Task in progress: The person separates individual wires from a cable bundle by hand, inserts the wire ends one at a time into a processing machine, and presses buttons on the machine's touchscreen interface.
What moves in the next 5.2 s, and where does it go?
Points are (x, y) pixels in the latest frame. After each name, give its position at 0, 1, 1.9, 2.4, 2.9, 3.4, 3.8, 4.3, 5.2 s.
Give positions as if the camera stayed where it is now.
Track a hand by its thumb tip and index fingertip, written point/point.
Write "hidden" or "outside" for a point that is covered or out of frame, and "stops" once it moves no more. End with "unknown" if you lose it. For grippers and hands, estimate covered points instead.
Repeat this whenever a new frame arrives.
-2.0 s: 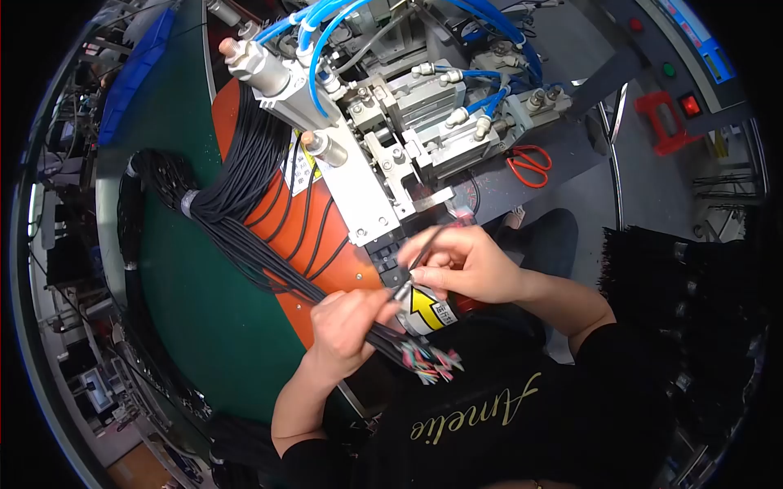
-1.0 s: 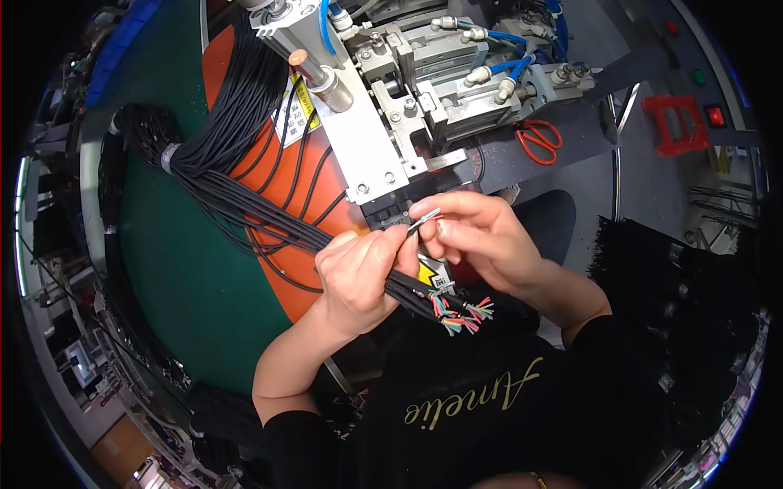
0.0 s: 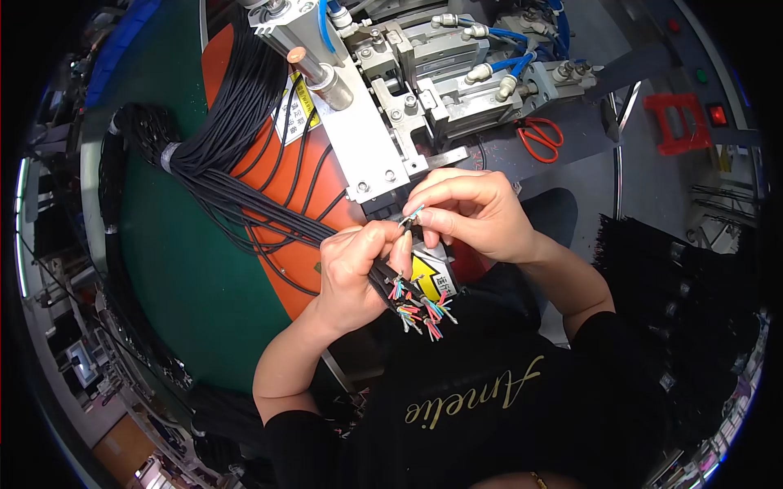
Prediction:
bundle of black cables: (269, 214) (274, 222) (274, 216) (244, 216) (265, 225) (269, 219) (248, 216) (250, 225) (242, 218)
black cable with colored wire ends: (409, 221) (413, 209) (420, 204) hidden hidden hidden hidden hidden hidden
black cable with colored wire ends: hidden hidden hidden hidden (424, 223) (436, 215) (411, 211) (431, 230) (430, 240)
left hand: (408, 239)/(400, 244) (396, 253)/(409, 210) (406, 239)/(419, 207) (364, 232)/(358, 213) (407, 248)/(401, 237) (424, 260)/(426, 227) (403, 238)/(402, 223) (415, 253)/(418, 237) (418, 250)/(427, 232)
right hand: (423, 219)/(406, 214) (433, 210)/(439, 204) (435, 205)/(437, 199) (434, 245)/(423, 219) (432, 232)/(416, 219) (449, 204)/(437, 208) (643, 132)/(650, 112) unknown

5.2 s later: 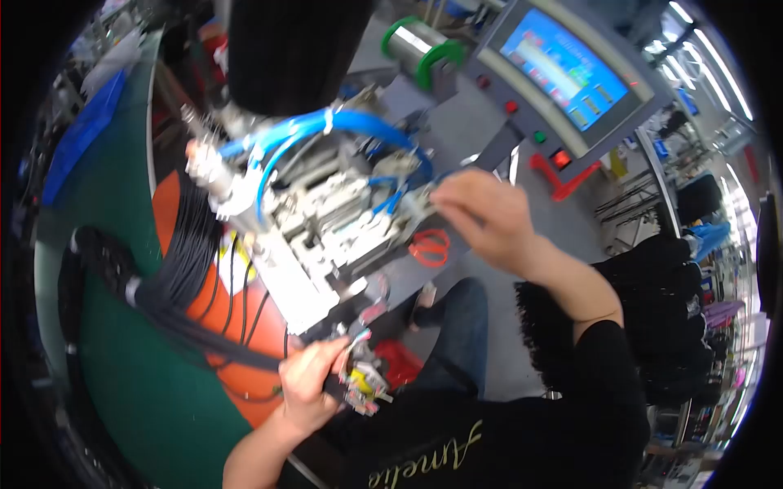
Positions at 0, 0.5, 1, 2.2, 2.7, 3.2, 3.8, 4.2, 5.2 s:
bundle of black cables: (218, 346) (237, 351) (236, 351) (236, 352) (238, 351) (236, 351) (233, 350) (233, 345) (203, 343)
black cable with colored wire ends: (351, 346) (345, 345) (344, 343) (340, 327) (341, 326) (340, 327) (336, 327) (343, 326) hidden
left hand: (346, 355)/(347, 340) (351, 355)/(344, 348) (354, 354)/(343, 348) (334, 370)/(336, 329) (336, 357)/(339, 324) (337, 355)/(339, 331) (336, 358)/(339, 329) (334, 357)/(337, 329) (313, 369)/(307, 352)
right hand: (442, 208)/(439, 197) (357, 339)/(346, 327) (357, 340)/(340, 339) (351, 330)/(356, 325) (350, 325)/(354, 320) (351, 327)/(351, 322) (347, 327)/(343, 319) (368, 315)/(368, 310) (482, 189)/(478, 169)

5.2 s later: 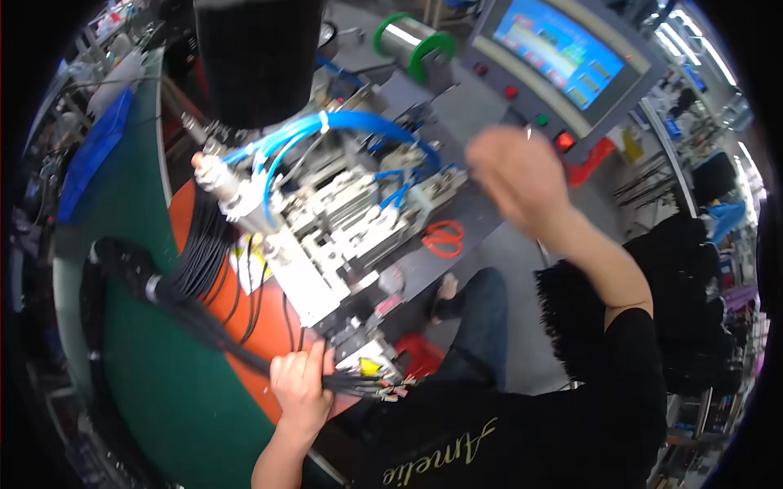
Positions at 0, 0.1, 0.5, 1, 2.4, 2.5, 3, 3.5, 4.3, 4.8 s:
bundle of black cables: (220, 340) (226, 341) (237, 339) (243, 333) (244, 337) (244, 337) (244, 337) (251, 343) stops
black cable with colored wire ends: hidden hidden (339, 355) (356, 341) (349, 336) (349, 335) (349, 341) (352, 323) stops
left hand: (327, 361)/(320, 345) (334, 352)/(323, 340) (335, 366)/(331, 359) (350, 350)/(350, 343) (358, 365)/(340, 360) (358, 366)/(339, 361) (354, 359)/(345, 365) (347, 356)/(346, 323) (348, 355)/(352, 323) (350, 349)/(352, 323)
right hand: (481, 176)/(475, 157) (415, 297)/(402, 286) (354, 350)/(344, 347) (358, 334)/(347, 332) (358, 332)/(347, 333) (359, 331)/(348, 332) (358, 342)/(354, 334) (365, 321)/(371, 317) stops

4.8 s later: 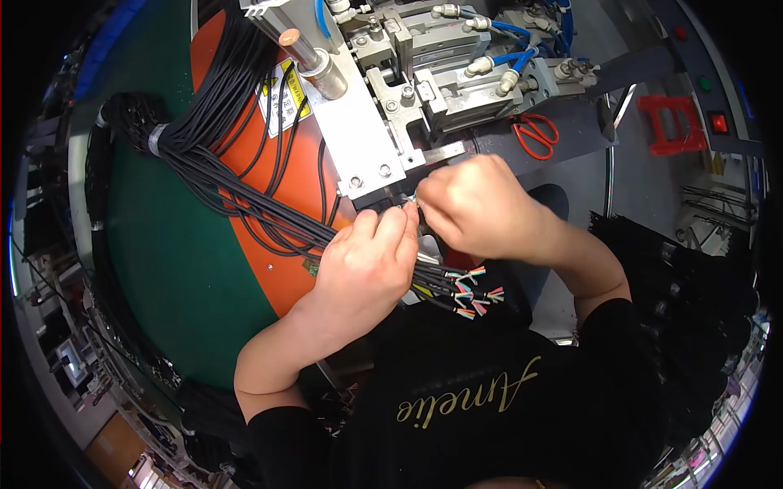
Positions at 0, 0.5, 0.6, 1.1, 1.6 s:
bundle of black cables: (263, 210) (254, 205) (245, 199) (230, 196) (252, 199)
left hand: (397, 241)/(411, 206) (395, 242)/(409, 204) (382, 245)/(404, 207) (354, 229)/(353, 215) (370, 240)/(373, 227)
right hand: (429, 206)/(433, 201) (426, 204)/(432, 201) (423, 199)/(428, 198) (629, 316)/(604, 337) (668, 454)/(657, 488)

